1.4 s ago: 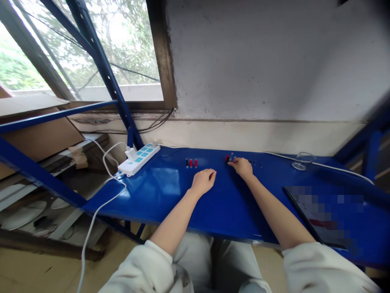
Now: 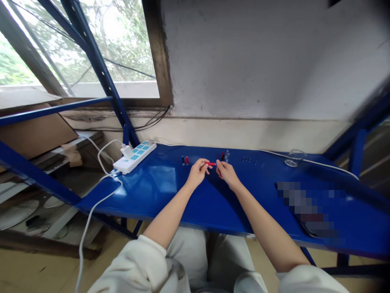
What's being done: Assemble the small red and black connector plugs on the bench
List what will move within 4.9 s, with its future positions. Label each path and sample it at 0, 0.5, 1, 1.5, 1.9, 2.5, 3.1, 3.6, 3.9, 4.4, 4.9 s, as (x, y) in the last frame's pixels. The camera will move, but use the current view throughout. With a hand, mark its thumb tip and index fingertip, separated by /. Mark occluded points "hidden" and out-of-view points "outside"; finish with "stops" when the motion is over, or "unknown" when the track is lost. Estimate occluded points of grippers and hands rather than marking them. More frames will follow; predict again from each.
red connector plug: (211, 164) (209, 163) (201, 159) (208, 168) (213, 167) (223, 161) stops
red connector plug: (187, 160) (187, 160) (187, 160) (187, 160) (187, 160) (187, 160) (187, 160) (189, 160) (208, 163) stops
clear plastic sleeve: hidden (216, 163) (210, 161) (210, 162) hidden hidden (228, 161) stops
left hand: (208, 164)/(209, 162) (206, 161)/(206, 163) (199, 157)/(200, 160) (208, 163)/(209, 164) (210, 166)/(212, 165) (210, 170)/(213, 168) (200, 166)/(196, 153) (192, 161)/(193, 158) (205, 161)/(206, 161) (204, 159)/(205, 159) (205, 160)/(208, 160)
right hand: (217, 160)/(218, 171) (214, 163)/(217, 163) (215, 161)/(215, 167) (211, 169)/(211, 169) (214, 169)/(216, 172) (223, 163)/(224, 166) (226, 166)/(229, 167) (218, 166)/(221, 172) (215, 162)/(215, 168) (215, 162)/(215, 164) (213, 165)/(211, 164)

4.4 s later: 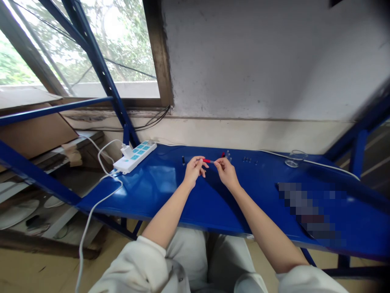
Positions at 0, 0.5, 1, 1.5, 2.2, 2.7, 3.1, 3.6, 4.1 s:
red connector plug: (207, 161) (208, 161) (199, 158) (216, 166) (223, 164) stops
black connector plug: (183, 160) (183, 160) (183, 160) (183, 160) (183, 160) (183, 160) (183, 160) (206, 160) (210, 162)
clear plastic sleeve: hidden (213, 165) (208, 166) (227, 167) (229, 165) (230, 166) (229, 164) hidden hidden
left hand: (204, 159)/(205, 159) (206, 160)/(208, 160) (200, 157)/(201, 160) (218, 168)/(217, 167) (224, 168)/(223, 168) (202, 160)/(201, 154) (184, 158)/(182, 153) (205, 161)/(204, 159) (210, 162)/(209, 161)
right hand: (216, 162)/(215, 164) (214, 165)/(212, 164) (213, 170)/(213, 170) (228, 171)/(229, 171) (229, 169)/(231, 170) (229, 171)/(232, 172) (216, 170)/(222, 178) (217, 162)/(215, 165) (218, 160)/(217, 169)

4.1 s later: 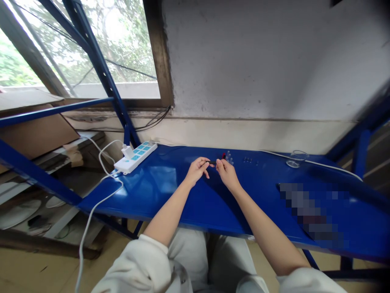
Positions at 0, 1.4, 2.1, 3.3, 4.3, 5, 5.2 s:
black connector plug: (211, 163) (205, 162) (218, 170) (212, 163) stops
clear plastic sleeve: (215, 164) (213, 165) (231, 170) (226, 168) (219, 167) stops
left hand: (210, 162)/(209, 162) (208, 160)/(208, 163) (223, 171)/(221, 170) (213, 164)/(214, 163) (212, 162)/(213, 160) (215, 163)/(216, 161) (213, 162)/(213, 160)
right hand: (218, 160)/(218, 169) (213, 166)/(212, 166) (232, 175)/(232, 175) (226, 173)/(225, 172) (221, 174)/(219, 173) (220, 169)/(220, 168) (221, 168)/(219, 166)

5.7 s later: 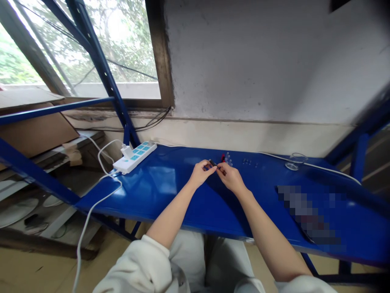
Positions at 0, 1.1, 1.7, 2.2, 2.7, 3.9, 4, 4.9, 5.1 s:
red connector plug: (223, 167) (223, 167) (222, 168) (222, 168) (216, 164) (220, 164) (221, 164) (215, 170) (213, 168)
black connector plug: (213, 164) (181, 160) stops
clear plastic sleeve: hidden (229, 165) (229, 166) (230, 168) (228, 168) (223, 169) (222, 169) (216, 167) (215, 167)
left hand: (217, 167)/(216, 167) (184, 163)/(180, 161) (225, 175)/(228, 161) (219, 172)/(221, 170) (213, 166)/(215, 165) (216, 169)/(220, 159) (216, 170)/(222, 162) (213, 169)/(214, 170) (211, 166)/(211, 166)
right hand: (217, 170)/(217, 168) (238, 164)/(238, 163) (230, 173)/(232, 172) (229, 173)/(232, 172) (229, 172)/(230, 172) (223, 173)/(224, 174) (223, 173)/(224, 174) (220, 174)/(221, 176) (219, 174)/(220, 176)

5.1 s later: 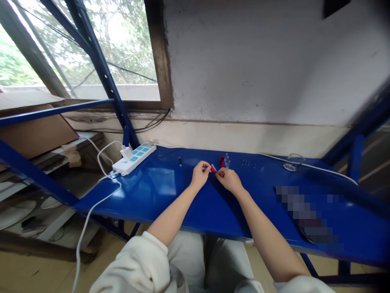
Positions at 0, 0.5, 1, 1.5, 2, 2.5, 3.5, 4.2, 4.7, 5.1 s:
red connector plug: (212, 169) (210, 169) (204, 166) (208, 165) (210, 165) (213, 168) (188, 157) (185, 161) stops
left hand: (210, 167)/(210, 167) (210, 165)/(209, 164) (208, 164)/(211, 163) (208, 166)/(214, 164) (211, 167)/(216, 164) (209, 164)/(211, 164) (186, 154)/(188, 155) (183, 158)/(186, 159) (183, 160)/(187, 159) (194, 158)/(196, 149)
right hand: (218, 175)/(219, 177) (216, 174)/(217, 177) (217, 174)/(217, 176) (217, 174)/(217, 174) (216, 174)/(215, 174) (216, 172)/(216, 173) (216, 170)/(213, 169) (216, 170)/(213, 169) (218, 169)/(215, 168) (231, 167)/(230, 169)

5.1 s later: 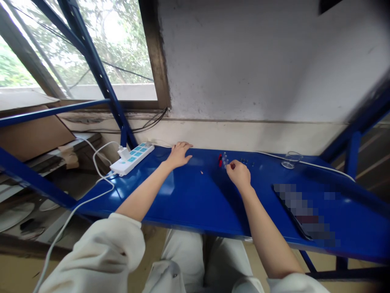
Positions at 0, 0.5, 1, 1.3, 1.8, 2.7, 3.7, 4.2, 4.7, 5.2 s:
red connector plug: (221, 163) (219, 163) (217, 164) (211, 162) (209, 165) (213, 170) (187, 160) stops
clear plastic sleeve: hidden hidden (225, 165) (225, 164) (214, 168) (217, 170) hidden hidden hidden hidden
left hand: (191, 157)/(194, 148) (219, 169)/(223, 160) (216, 164)/(218, 164) (208, 163)/(207, 162) (206, 165)/(205, 164) (210, 169)/(212, 167) (186, 157)/(187, 157) (188, 158)/(188, 158) (192, 151)/(192, 150) (217, 165)/(223, 154)
right hand: (229, 166)/(228, 168) (227, 169)/(228, 168) (226, 168)/(227, 167) (226, 167)/(226, 167) (215, 172)/(216, 174) (217, 170)/(216, 171) (214, 171)/(212, 170) (214, 171)/(212, 170) (218, 170)/(217, 170) (224, 170)/(224, 166)

